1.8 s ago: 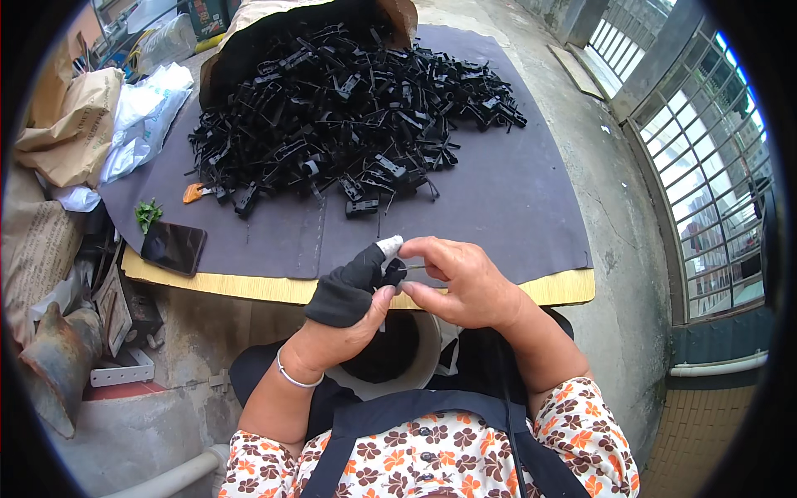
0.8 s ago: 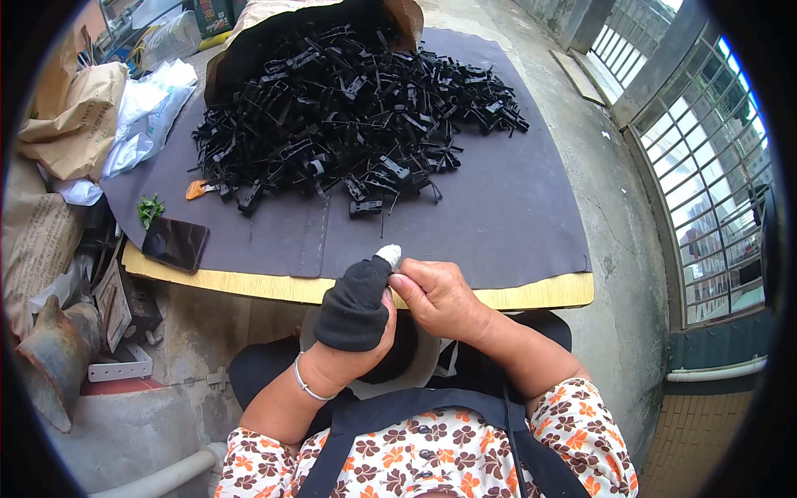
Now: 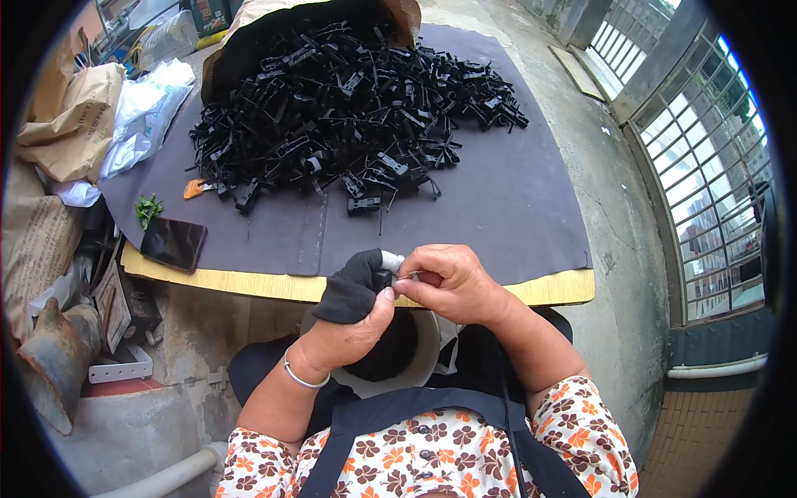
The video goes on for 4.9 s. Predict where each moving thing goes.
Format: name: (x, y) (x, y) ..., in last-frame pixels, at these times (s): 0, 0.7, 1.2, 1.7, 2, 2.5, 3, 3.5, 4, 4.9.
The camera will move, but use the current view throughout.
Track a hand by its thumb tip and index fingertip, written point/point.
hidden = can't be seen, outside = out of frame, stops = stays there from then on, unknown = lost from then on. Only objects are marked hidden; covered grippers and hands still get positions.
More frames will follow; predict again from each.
small metal wrench: (408, 276) hidden hidden hidden (384, 238) (392, 262) (389, 265) (386, 267) (396, 278) hidden
black plastic part: (384, 280) (349, 290) (347, 298) hidden hidden hidden hidden hidden hidden hidden
black plastic part: (364, 204) (364, 204) (364, 204) (364, 207) (353, 240) (373, 275) (363, 273) (354, 270) (369, 276) (370, 282)
left hand: (389, 291)/(393, 264) (359, 295)/(361, 268) (357, 310)/(360, 282) (365, 310)/(370, 289) (350, 266)/(342, 231) (384, 290)/(389, 256) (375, 283)/(377, 249) (372, 276)/(368, 240) (375, 289)/(377, 258) (373, 293)/(378, 275)
right hand: (401, 284)/(405, 280) (362, 282)/(368, 298) (361, 300)/(377, 317) (375, 213)/(386, 206) (373, 247)/(378, 242) (382, 270)/(401, 268) (380, 271)/(395, 281) (385, 273)/(390, 272) (385, 285)/(389, 279) (383, 254)/(394, 259)

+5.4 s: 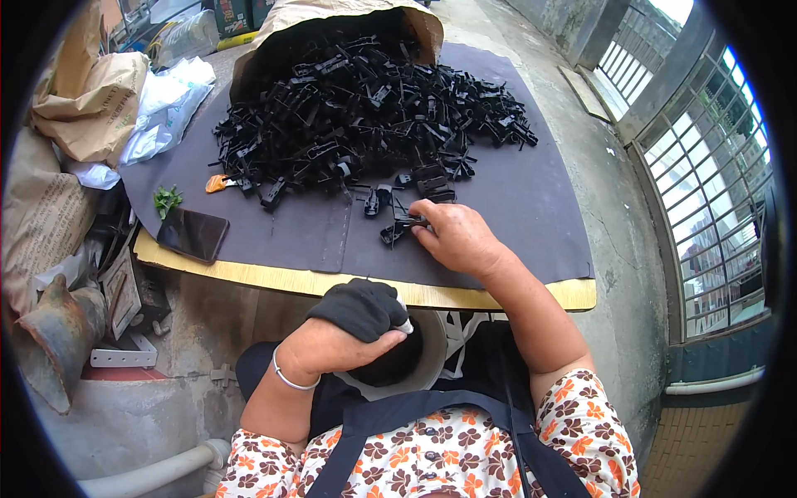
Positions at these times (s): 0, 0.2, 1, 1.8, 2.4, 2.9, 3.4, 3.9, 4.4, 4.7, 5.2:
small metal wrench: hidden (433, 241) (432, 247) (418, 316) (409, 275) (413, 281) (416, 287) (420, 279) (424, 262) (426, 254) (441, 302)
black plastic part: (415, 223) (423, 241) (432, 248) (403, 274) (398, 277) (391, 274) (384, 271) (397, 283) (394, 290) hidden hidden
black plastic part: (394, 233) (393, 255) (395, 258) hidden hidden hidden hidden (397, 251) (397, 251) (400, 256) (436, 343)
left hand: (396, 321)/(396, 316) (387, 300)/(393, 290) (365, 253)/(375, 242) (401, 280)/(408, 251) (403, 296)/(408, 257) (397, 288)/(404, 250) (398, 282)/(398, 245) (402, 295)/(410, 267) (399, 300)/(399, 282) (374, 284)/(379, 269) (415, 347)/(432, 329)
right hand: (419, 229)/(418, 211) (426, 251)/(421, 229) (438, 252)/(433, 235) (402, 316)/(403, 305) (408, 282)/(418, 282) (401, 276)/(401, 288) (415, 289)/(408, 279) (412, 287)/(421, 286) (406, 281)/(419, 289) (420, 260)/(428, 253) (430, 319)/(436, 316)

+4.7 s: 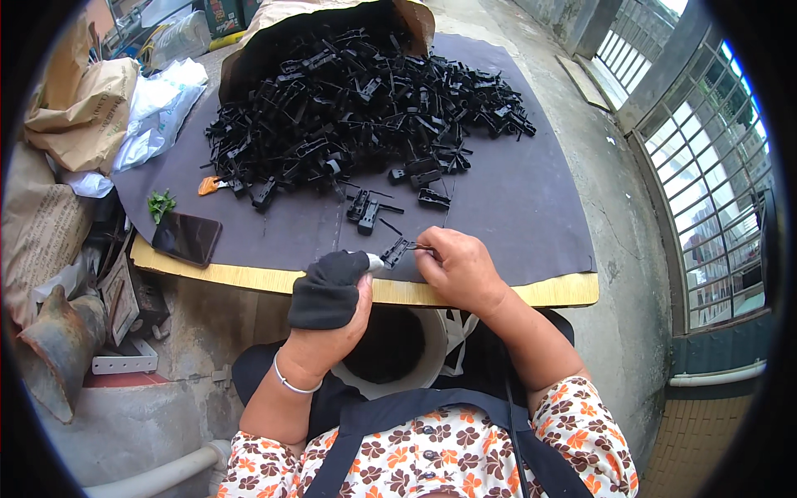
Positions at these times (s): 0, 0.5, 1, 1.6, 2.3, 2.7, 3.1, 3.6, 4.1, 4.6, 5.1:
small metal wrench: (422, 249) (437, 299) (434, 279) (418, 266) (413, 266) (411, 266) (409, 266) (417, 274) (413, 278) (410, 282) (406, 285)
black plastic part: (395, 253) (429, 343) (414, 327) (398, 273) (396, 269) (394, 267) (380, 267) (396, 275) (382, 284) hidden hidden
black plastic part: (433, 199) (433, 199) (433, 199) (433, 199) (433, 199) (433, 199) (433, 199) (433, 199) (433, 199) (432, 202) (389, 262)
left hand: (368, 281)/(373, 266) (411, 345)/(427, 328) (416, 331)/(419, 304) (401, 288)/(408, 251) (395, 288)/(401, 251) (392, 282)/(393, 247) (393, 278)/(389, 241) (398, 288)/(400, 258) (390, 292)/(397, 270) (385, 299)/(395, 289) (394, 270)/(384, 237)
right hand: (416, 255)/(424, 248) (427, 316)/(433, 313) (427, 302)/(433, 301) (406, 276)/(420, 278) (397, 277)/(406, 289) (400, 272)/(409, 290) (405, 272)/(410, 275) (409, 279)/(411, 275) (389, 283)/(400, 295) (453, 219)/(453, 195) (420, 272)/(417, 258)

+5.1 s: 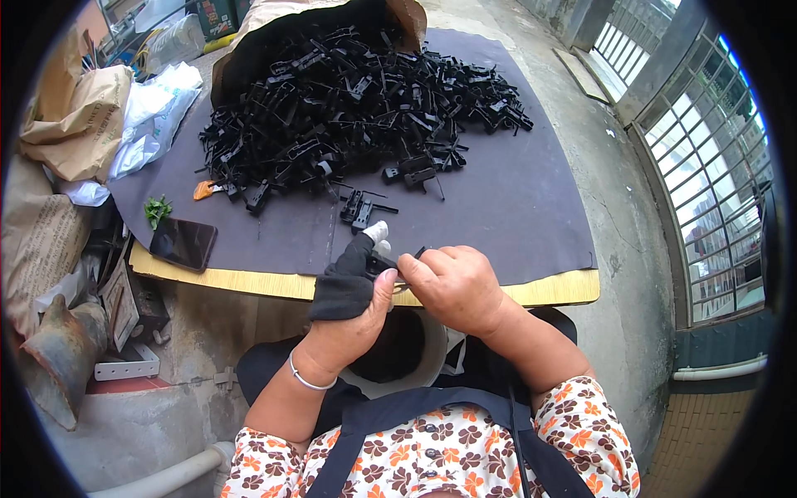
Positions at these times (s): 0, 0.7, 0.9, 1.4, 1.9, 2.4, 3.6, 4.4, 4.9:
small metal wrench: (402, 286) (406, 326) (420, 284) (403, 262) (413, 266) (422, 270) hidden (415, 270) (401, 266)
black plastic part: (362, 217) (362, 217) (362, 217) (362, 217) (362, 217) (362, 217) (363, 218) (397, 294) hidden
left hand: (388, 271)/(378, 238) (388, 283)/(384, 252) (389, 290)/(395, 261) (393, 283)/(398, 250) (386, 277)/(392, 246) (375, 268)/(372, 233) (376, 285)/(383, 273) (407, 298)/(412, 253) (393, 282)/(399, 250)
right hand: (417, 273)/(413, 259) (396, 308)/(424, 305) (393, 292)/(421, 292) (398, 273)/(414, 278) (392, 267)/(404, 281) (409, 272)/(408, 265) (392, 215)/(401, 204) (395, 279)/(419, 270) (398, 275)/(415, 281)

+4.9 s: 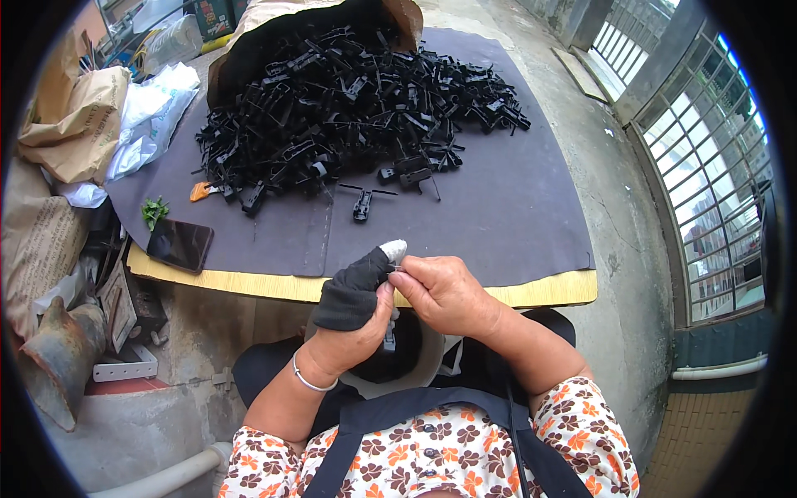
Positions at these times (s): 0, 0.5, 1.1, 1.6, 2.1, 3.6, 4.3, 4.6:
small metal wrench: (397, 266) (405, 272) (414, 278) hidden hidden (411, 277) hidden hidden
bunch of black plastic parts: hidden hidden hidden hidden hidden (356, 107) (348, 109) (362, 148)
left hand: (389, 283)/(395, 250) (386, 284)/(393, 250) (389, 287)/(391, 249) (386, 290)/(392, 266) (386, 295)/(393, 268) (345, 295)/(364, 279) (364, 273)/(367, 243) (315, 184)/(304, 158)
right hand: (394, 276)/(411, 282) (391, 276)/(402, 284) (405, 290)/(408, 278) (396, 284)/(405, 287) (395, 290)/(406, 295) (402, 290)/(401, 271) (352, 92)/(369, 95) (381, 114)/(388, 110)

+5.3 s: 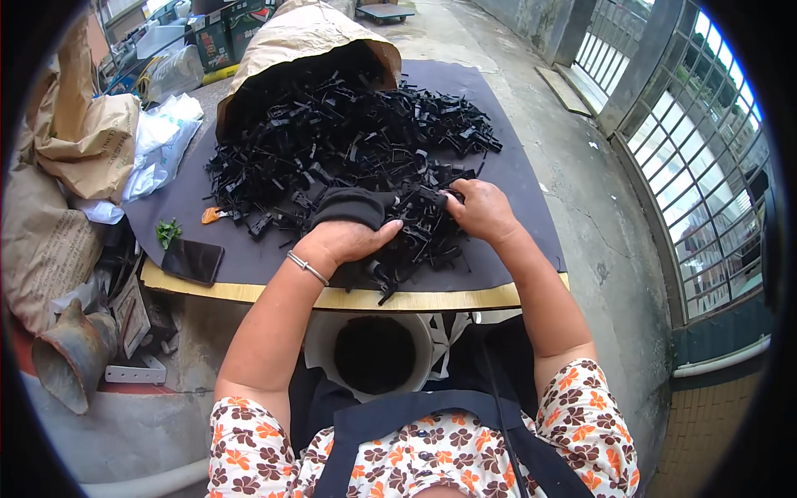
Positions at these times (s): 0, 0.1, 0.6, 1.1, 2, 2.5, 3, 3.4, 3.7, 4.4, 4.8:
small metal wrench: hidden hidden (459, 264) (463, 314) (414, 368) (412, 365) (410, 361) (409, 358) hidden hidden hidden
bunch of black plastic parts: (408, 227) (409, 227) (386, 226) stops
black plastic part: hidden hidden (392, 188) (433, 326) (398, 362) (381, 366) (385, 366) (364, 353) (386, 371) (377, 368) hidden
left hand: (397, 222)/(386, 204) (392, 222)/(384, 202) (397, 202)/(389, 180) (427, 332)/(437, 306) (398, 380)/(403, 357) (387, 378)/(386, 346) (388, 373)/(384, 344) (373, 366)/(371, 333) (392, 382)/(397, 356) (387, 378)/(389, 361) (378, 350)/(372, 323)
right hand: (443, 196)/(453, 190) (453, 204)/(461, 195) (450, 268)/(450, 253) (449, 314)/(460, 315) (393, 378)/(414, 371) (392, 371)/(407, 371) (391, 363)/(400, 374) (402, 365)/(398, 355) (396, 368)/(405, 362) (386, 368)/(393, 375) (424, 280)/(424, 273)

